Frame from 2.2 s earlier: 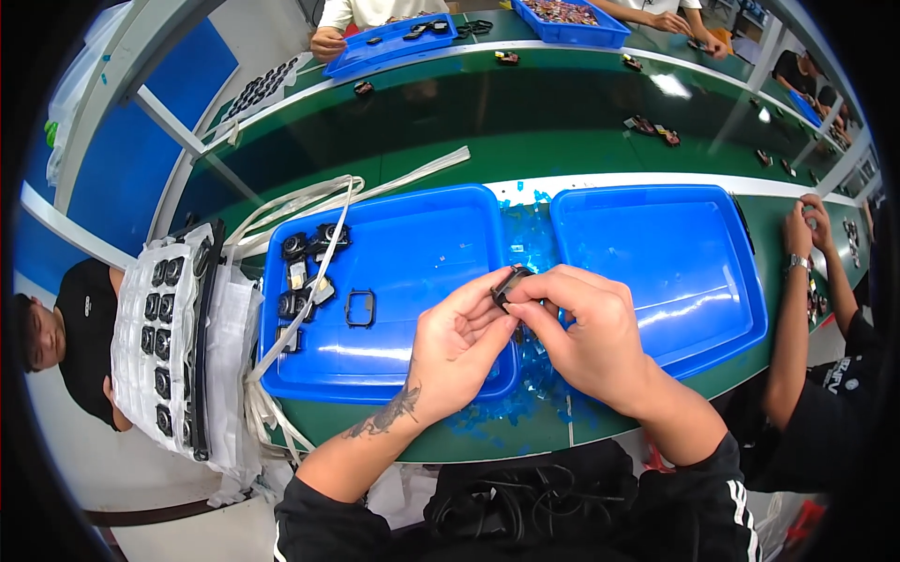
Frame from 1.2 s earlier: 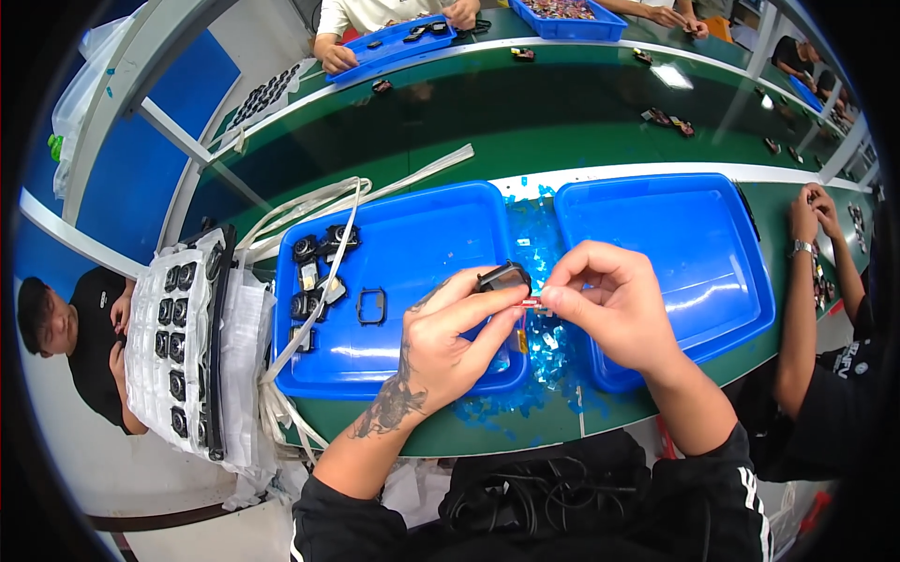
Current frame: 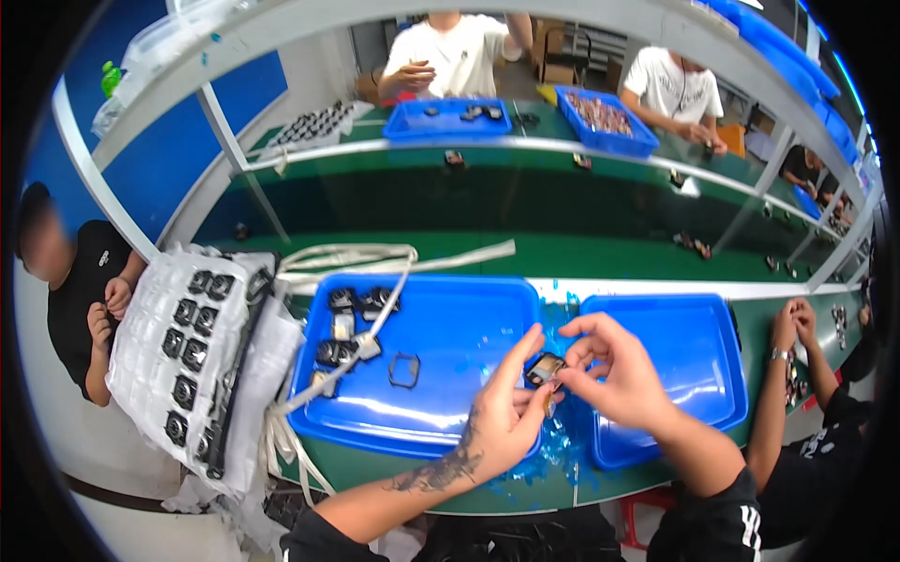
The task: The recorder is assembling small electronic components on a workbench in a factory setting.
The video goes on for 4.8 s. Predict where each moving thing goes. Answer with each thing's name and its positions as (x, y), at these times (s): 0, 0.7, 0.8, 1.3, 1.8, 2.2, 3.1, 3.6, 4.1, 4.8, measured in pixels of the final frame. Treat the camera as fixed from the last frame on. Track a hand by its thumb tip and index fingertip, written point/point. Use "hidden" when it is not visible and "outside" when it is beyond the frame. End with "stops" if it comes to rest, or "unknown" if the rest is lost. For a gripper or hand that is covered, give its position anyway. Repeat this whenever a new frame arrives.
small black casing with circuit board: (544, 371) (606, 229) stops
blue tray heaped with circuit boards: hidden hidden hidden hidden hidden (518, 56) (500, 166) (556, 221) (694, 360) (688, 362)
left hand: (546, 392)/(536, 333) (566, 464)/(581, 449) (565, 466)/(578, 451) (573, 445)/(583, 436) (549, 371)/(570, 331) (407, 157)/(396, 167) (394, 202)/(433, 178) (443, 216)/(478, 207) (566, 269)/(593, 280) (594, 273)/(622, 293)
right hand: (565, 375)/(566, 335) (664, 296)/(669, 288) (666, 336)/(672, 322) (655, 451)/(667, 434) (692, 398)/(701, 369) (636, 231)/(602, 234) (564, 145)/(527, 149) (629, 201)/(600, 210) (734, 381)/(710, 371) (706, 446)/(692, 429)

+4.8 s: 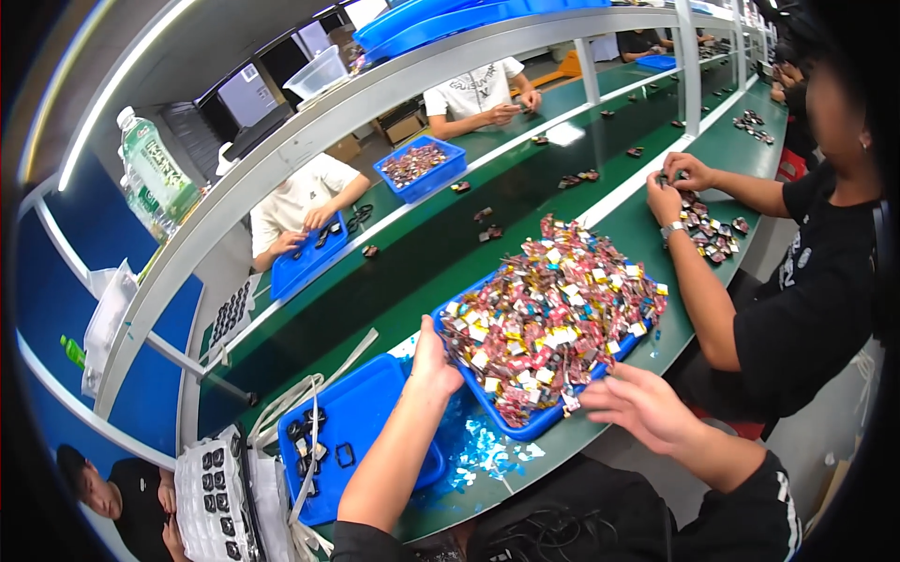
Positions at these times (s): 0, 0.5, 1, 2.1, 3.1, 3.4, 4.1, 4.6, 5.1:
small red circuit board: hidden (563, 177) (547, 201) (590, 209) hidden hidden hidden hidden hidden
white foam sheet: (214, 499) (214, 499) (214, 499) (214, 499) (214, 499) (220, 519) (197, 535) (295, 406) (278, 372)
clear plastic compartment tray: hidden hidden hidden hidden (214, 532) (220, 524) (199, 539) (287, 398) (288, 364)
left hand: (435, 312)/(474, 307) (380, 312)/(400, 313) (316, 467)/(304, 465) (387, 464)/(379, 455) outside (223, 552)/outside (255, 539)/(219, 532) (321, 474)/(297, 483) (281, 489)/(267, 467)
right hand: (610, 384)/(595, 375) (570, 194)/(567, 187) (536, 204)/(536, 195) (589, 221)/(585, 213) (264, 548)/(241, 544) (254, 550)/(250, 545) (330, 533)/(280, 511) (373, 438)/(365, 429) (350, 418)/(343, 403)

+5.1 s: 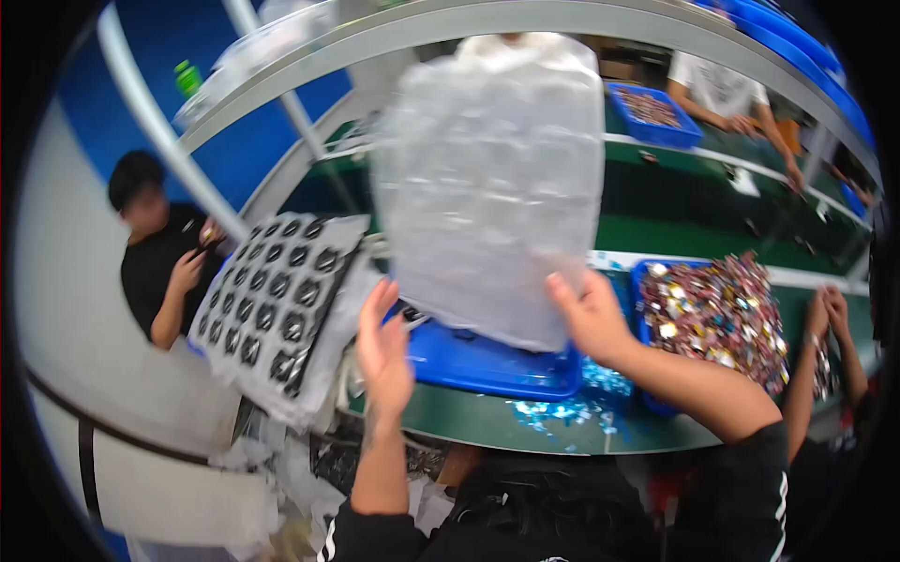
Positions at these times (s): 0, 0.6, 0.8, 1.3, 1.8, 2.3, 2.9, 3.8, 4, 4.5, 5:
white foam sheet: (489, 197) (267, 483) (278, 530) (377, 511) (396, 533) (341, 533) outside outside hidden hidden hidden
clear plastic compartment tray: (489, 197) (260, 492) (273, 533) (385, 510) (414, 521) (376, 463) (388, 488) stops
black plastic compartment tray: (278, 302) (278, 302) (278, 302) (278, 302) (278, 302) (278, 302) (278, 302) (290, 336) (336, 367) (408, 386) (463, 317)
white foam sheet: (274, 295) (274, 295) (274, 295) (274, 295) (274, 295) (274, 295) (274, 295) (286, 331) (332, 358) (381, 375) (341, 305)
left hand: (387, 325)/(372, 289) outside outside (362, 560)/(369, 548) (397, 558)/(405, 549) (361, 538)/(368, 530) outside (253, 425)/(284, 424) (253, 417)/(266, 396) (256, 394)/(281, 383) (259, 325)/(298, 258)
right hand: (536, 292)/(526, 271) outside (396, 557)/(359, 526) (415, 472)/(421, 454) outside outside (313, 345)/(322, 349) (347, 347)/(348, 355) (413, 429)/(408, 426) (554, 398)/(524, 393) (593, 310)/(592, 358)

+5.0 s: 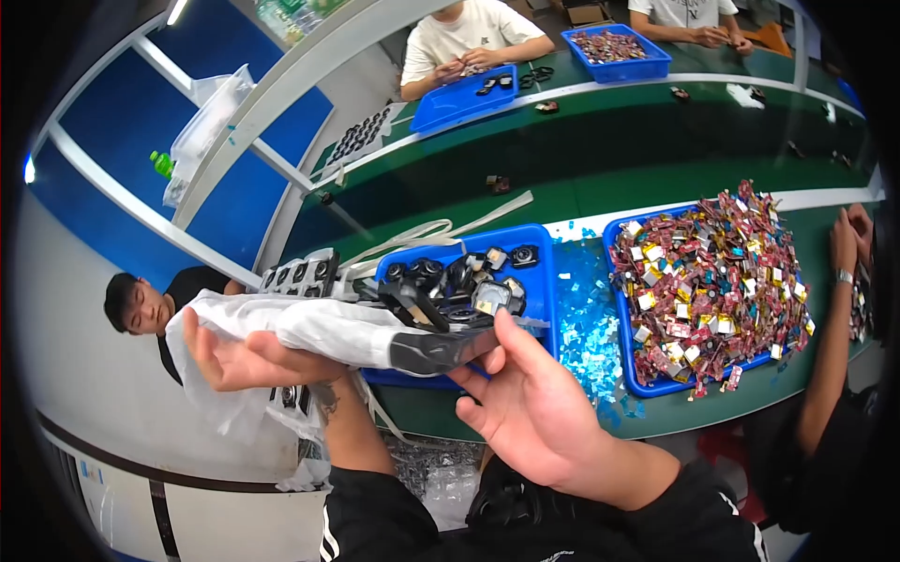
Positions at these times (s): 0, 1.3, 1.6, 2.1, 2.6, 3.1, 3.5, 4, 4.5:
black plastic compartment tray: (373, 337) (325, 209) (229, 310) (353, 552) outside (433, 484) stops
white foam sheet: (302, 334) (231, 272) (203, 237) (343, 543) (318, 561) (307, 512) outside outside hidden
black compartment tray with white foam liner: (300, 277) (300, 277) (300, 277) (300, 277) (300, 277) (300, 277) (300, 277) (302, 315) (303, 323)
small black casing with screen: hidden (539, 215) (554, 206) (445, 314) hidden hidden hidden hidden hidden
left hand: (217, 371)/(233, 322) (159, 248)/(190, 236) (143, 314)/(147, 286) (65, 244)/(68, 245) outside (288, 561)/(287, 553) outside (337, 533)/(340, 532) (266, 375)/(280, 393)
right hand: (512, 309)/(506, 363) (565, 176)/(569, 165) (556, 211)/(562, 192) (478, 292)/(470, 285) (473, 498)/(459, 484) (443, 443)/(436, 421) (303, 328)/(324, 344) (321, 334)/(339, 338) (306, 347)/(327, 339)

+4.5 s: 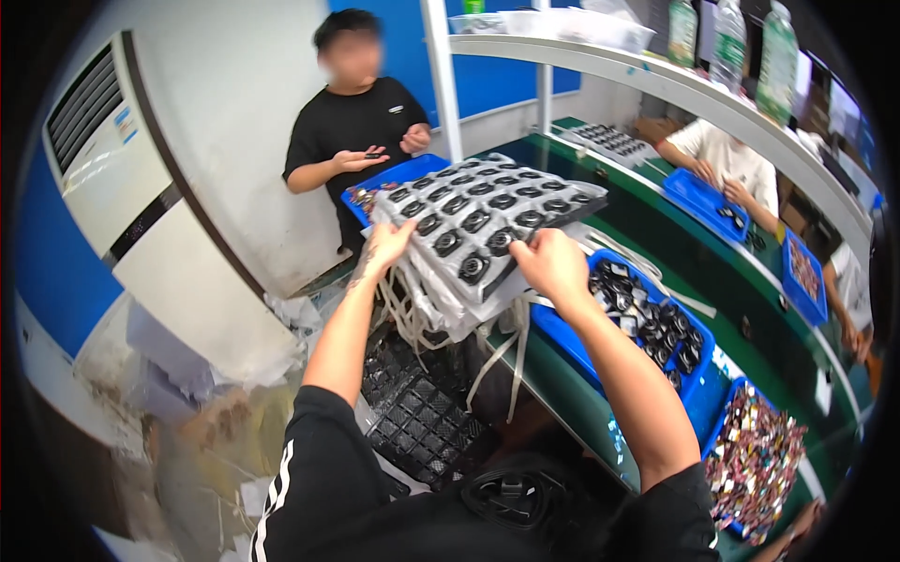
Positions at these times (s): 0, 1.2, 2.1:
black compartment tray with white foam liner: (485, 218) (601, 304) (607, 245)
left hand: (416, 219)/(403, 243) (563, 231)/(563, 200) (579, 63)/(591, 69)
right hand: (518, 245)/(533, 256) (697, 384)/(685, 372) (686, 389)/(648, 375)

